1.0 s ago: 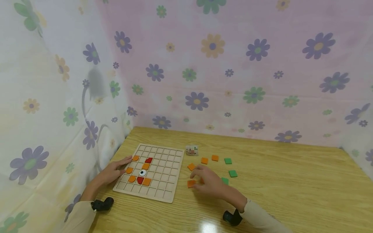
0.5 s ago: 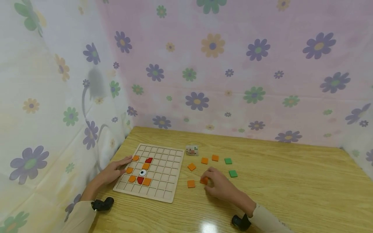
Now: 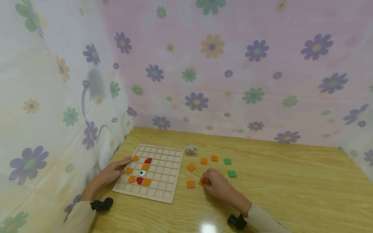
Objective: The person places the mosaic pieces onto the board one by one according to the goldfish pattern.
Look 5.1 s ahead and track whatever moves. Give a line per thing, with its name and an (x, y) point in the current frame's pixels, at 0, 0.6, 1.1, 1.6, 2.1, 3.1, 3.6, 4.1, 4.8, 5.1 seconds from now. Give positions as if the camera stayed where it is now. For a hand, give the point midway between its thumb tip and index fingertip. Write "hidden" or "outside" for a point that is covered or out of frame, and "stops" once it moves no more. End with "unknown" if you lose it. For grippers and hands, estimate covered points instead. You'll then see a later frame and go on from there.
orange square tile: (203, 182) (202, 183) (192, 182) (179, 182) (166, 180) (154, 183) stops
right hand: (205, 185) (206, 185) (196, 184) (183, 184) (169, 183) (156, 186) (158, 187) (165, 185) (192, 187) (193, 187)

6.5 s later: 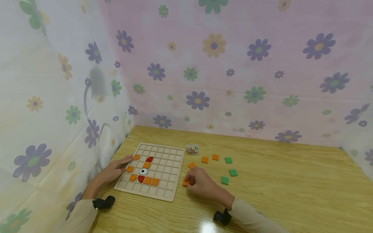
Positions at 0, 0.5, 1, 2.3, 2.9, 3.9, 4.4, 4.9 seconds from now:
orange square tile: (186, 183) (173, 179) (161, 176) (150, 173) stops
right hand: (190, 185) (176, 181) (164, 178) (153, 175) (158, 173) (185, 168) (194, 169) (195, 169)

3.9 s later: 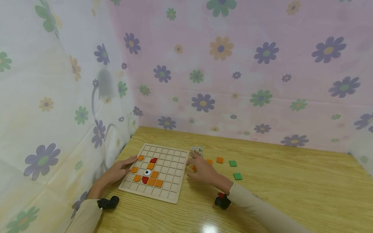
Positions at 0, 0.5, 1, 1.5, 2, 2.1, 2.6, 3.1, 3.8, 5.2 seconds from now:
orange square tile: (195, 168) (197, 168) (195, 169) (195, 170) (191, 173) (188, 174) (173, 175) (163, 176) stops
right hand: (190, 170) (198, 171) (199, 171) (199, 174) (194, 176) (192, 176) (176, 178) (165, 179) (166, 178) (194, 169)

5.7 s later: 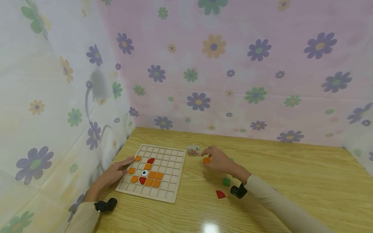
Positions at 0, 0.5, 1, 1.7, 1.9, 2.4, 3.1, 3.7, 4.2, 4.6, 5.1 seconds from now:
orange square tile: (217, 158) (218, 158) (216, 158) (209, 161) (205, 164) (193, 167) (177, 166) (164, 167) (155, 168) stops
right hand: (206, 161) (219, 160) (218, 161) (211, 163) (207, 165) (195, 168) (178, 169) (165, 170) (157, 169) (157, 171) (161, 168)

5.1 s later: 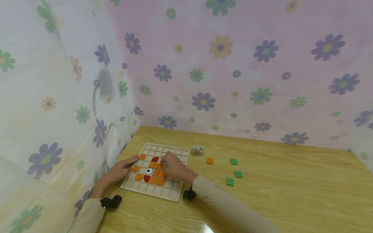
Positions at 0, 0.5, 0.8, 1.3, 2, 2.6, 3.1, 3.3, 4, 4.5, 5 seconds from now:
orange square tile: (210, 161) (210, 161) (210, 161) (210, 161) (210, 162) (208, 163) (201, 164) (198, 164) (181, 164) (170, 166) (165, 168)
right hand: (165, 167) (179, 168) (189, 168) (203, 168) (213, 166) (212, 165) (205, 166) (201, 166) (184, 166) (173, 168) (172, 170)

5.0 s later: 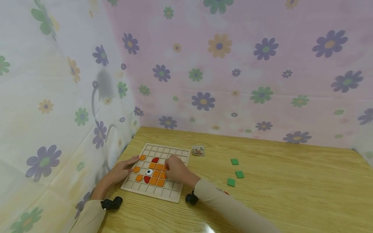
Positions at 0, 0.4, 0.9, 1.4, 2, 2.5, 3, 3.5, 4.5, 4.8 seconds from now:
red quarter-circle tile: (226, 193) (226, 193) (226, 193) (226, 193) (226, 193) (226, 193) (226, 193) (226, 193) (219, 199) (216, 199)
right hand: (172, 171) (170, 171) (189, 169) (213, 170) (235, 169) (241, 167) (237, 165) (232, 182) (220, 203) (218, 204)

